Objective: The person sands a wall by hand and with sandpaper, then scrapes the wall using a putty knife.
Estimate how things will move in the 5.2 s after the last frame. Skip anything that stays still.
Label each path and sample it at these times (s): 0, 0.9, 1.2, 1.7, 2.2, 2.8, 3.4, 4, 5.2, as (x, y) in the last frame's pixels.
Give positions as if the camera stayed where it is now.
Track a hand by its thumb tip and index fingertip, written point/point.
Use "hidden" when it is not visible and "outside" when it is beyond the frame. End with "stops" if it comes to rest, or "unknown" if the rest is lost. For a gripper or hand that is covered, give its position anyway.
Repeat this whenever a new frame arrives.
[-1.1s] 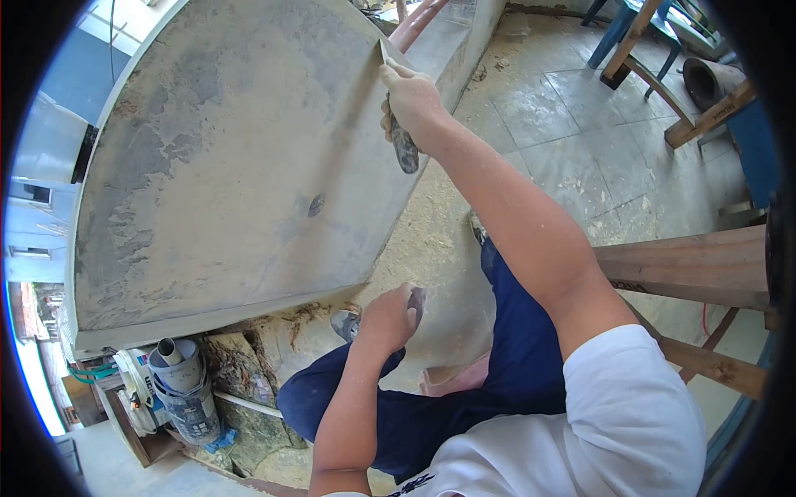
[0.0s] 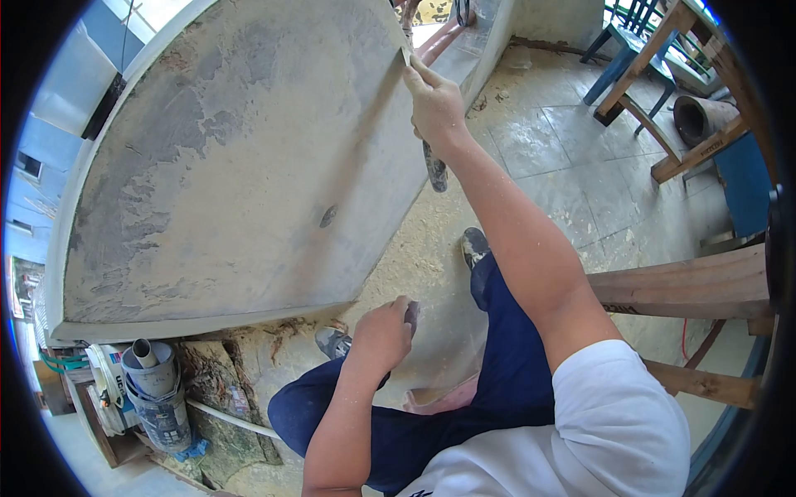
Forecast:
putty knife with dark handle: (430, 152) (427, 169) (435, 155) (420, 148) (430, 157) (435, 163) (428, 154) (430, 153) (423, 133)
folded piece of sandpaper: (412, 316) (432, 316) (427, 314) (420, 311) (418, 318) (426, 315) (422, 307) (418, 312) (424, 314)
left hand: (405, 325)/(401, 308) (427, 324)/(423, 302) (422, 321)/(419, 303) (417, 320)/(414, 302) (415, 327)/(411, 307) (421, 322)/(419, 302) (418, 315)/(416, 297) (414, 319)/(412, 301) (418, 321)/(417, 302)
right hand: (403, 76)/(409, 62) (407, 75)/(410, 60) (409, 70)/(411, 60) (408, 67)/(413, 56) (402, 64)/(407, 52) (403, 75)/(405, 67) (408, 66)/(409, 59) (401, 60)/(406, 43) (402, 38)/(405, 32)

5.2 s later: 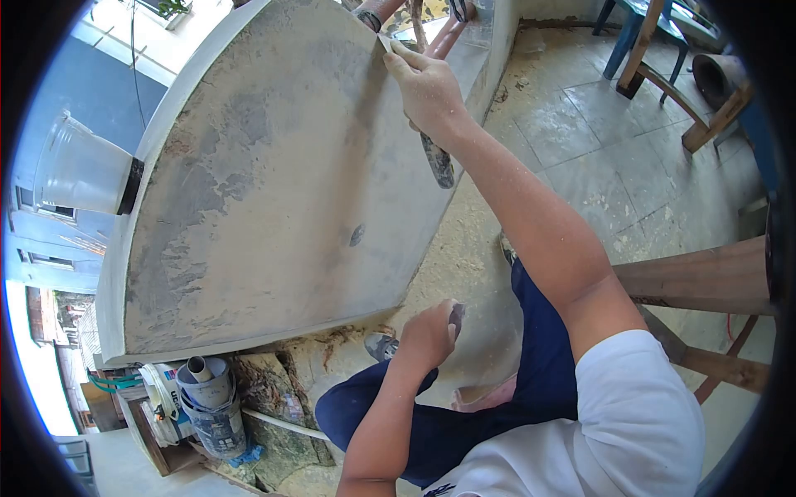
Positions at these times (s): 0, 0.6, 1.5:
putty knife with dark handle: (432, 147) (436, 172) (428, 171)
right hand: (390, 58)/(394, 49) (378, 74)/(383, 55) (375, 79)/(385, 60)

